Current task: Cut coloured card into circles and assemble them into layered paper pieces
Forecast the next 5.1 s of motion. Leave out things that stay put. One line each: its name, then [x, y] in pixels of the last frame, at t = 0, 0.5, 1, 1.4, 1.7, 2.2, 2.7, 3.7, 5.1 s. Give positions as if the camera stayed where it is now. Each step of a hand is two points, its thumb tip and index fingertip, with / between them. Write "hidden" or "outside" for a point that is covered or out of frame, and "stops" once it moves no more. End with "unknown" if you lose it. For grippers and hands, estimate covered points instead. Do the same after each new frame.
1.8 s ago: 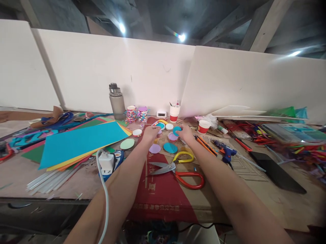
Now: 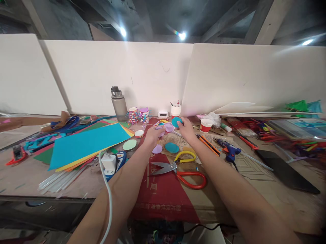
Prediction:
teal card circle: [177, 122] [171, 123] [171, 123] [173, 123] [173, 124] [174, 124] [174, 123] [175, 124] [158, 117]
purple-lined paper cup base: [169, 127] hidden hidden hidden hidden hidden hidden hidden [166, 137]

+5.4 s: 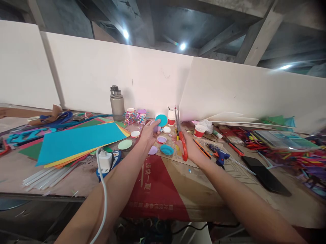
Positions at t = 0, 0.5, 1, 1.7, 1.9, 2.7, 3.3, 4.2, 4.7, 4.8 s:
teal card circle: [161, 120] [168, 125] [168, 127] [167, 126] [167, 126] [164, 126] [165, 124] [168, 125] stops
purple card circle: [155, 128] [161, 129] [161, 129] [161, 129] [160, 129] [156, 128] [159, 127] [161, 129] stops
left hand: [162, 120]/[157, 121] [169, 124]/[164, 124] [170, 125]/[165, 124] [170, 125]/[165, 123] [170, 126]/[164, 123] [168, 128]/[161, 124] [168, 124]/[161, 122] [171, 125]/[164, 123] stops
right hand: [173, 141]/[173, 133] [173, 135]/[174, 141] [172, 136]/[175, 141] [172, 139]/[177, 142] [173, 137]/[175, 141] [170, 142]/[176, 144] [172, 139]/[177, 142] [173, 138]/[177, 142] [174, 137]/[175, 141] [174, 137]/[174, 141]

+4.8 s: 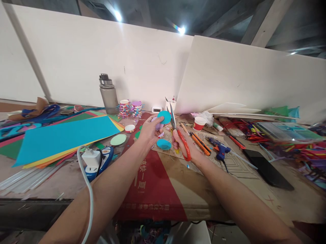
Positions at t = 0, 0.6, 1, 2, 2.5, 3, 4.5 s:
scissors with red and yellow handles: [176, 130] [176, 131] [178, 136] [180, 148] stops
teal card circle: [164, 118] [164, 118] [162, 118] [170, 124] [159, 132] [159, 129] [166, 120]

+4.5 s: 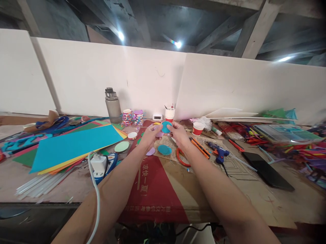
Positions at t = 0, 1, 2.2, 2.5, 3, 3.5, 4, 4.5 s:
teal card circle: [166, 127] [165, 124] [159, 126] [160, 128] [160, 126] [160, 125] [165, 122] [161, 122]
purple-lined paper cup base: hidden [162, 124] [156, 127] [157, 129] [157, 128] [158, 127] [159, 125] [161, 123]
left hand: [164, 126]/[164, 127] [162, 125]/[163, 118] [153, 118]/[161, 124] [155, 119]/[162, 126] [155, 119]/[162, 126] [156, 120]/[161, 123] [158, 123]/[162, 123] [155, 119]/[163, 125]
right hand: [165, 125]/[167, 127] [167, 124]/[166, 121] [163, 127]/[159, 123] [162, 129]/[157, 123] [163, 129]/[160, 126] [160, 131]/[160, 126] [170, 124]/[169, 124] [166, 126]/[163, 125]

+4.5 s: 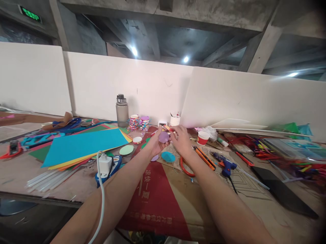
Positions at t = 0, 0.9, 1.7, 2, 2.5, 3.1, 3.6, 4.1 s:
teal card circle: [167, 127] [171, 133] [171, 133] [172, 135] [173, 136] [171, 139] [168, 139] [165, 137]
purple card circle: [164, 137] [160, 133] [160, 134] [162, 135] [162, 136] [165, 144] hidden hidden
purple-lined paper cup base: [167, 129] [170, 137] hidden hidden hidden hidden hidden hidden
left hand: [162, 125]/[168, 130] [169, 131]/[168, 130] [171, 134]/[167, 133] [173, 135]/[169, 134] [173, 136]/[169, 135] [170, 135]/[172, 138] [166, 131]/[172, 138] [160, 128]/[169, 137]
right hand: [172, 132]/[169, 130] [173, 133]/[173, 129] [173, 135]/[170, 131] [172, 135]/[171, 131] [173, 136]/[172, 134] [175, 137]/[173, 137] [174, 136]/[172, 136] [170, 137]/[168, 134]

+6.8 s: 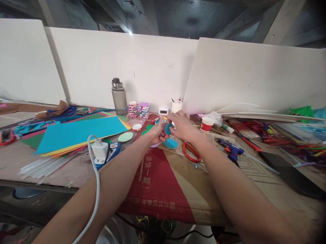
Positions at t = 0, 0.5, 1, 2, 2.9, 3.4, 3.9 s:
teal card circle: [169, 128] [169, 119] [170, 126] [169, 121] [167, 123] stops
purple-lined paper cup base: hidden [165, 130] [168, 130] [173, 132] stops
left hand: [164, 113]/[170, 128] [168, 120]/[168, 128] unknown
right hand: [172, 128]/[168, 125] [172, 119]/[171, 118] [172, 123]/[169, 122] [174, 119]/[175, 120] [172, 121]/[171, 122] stops

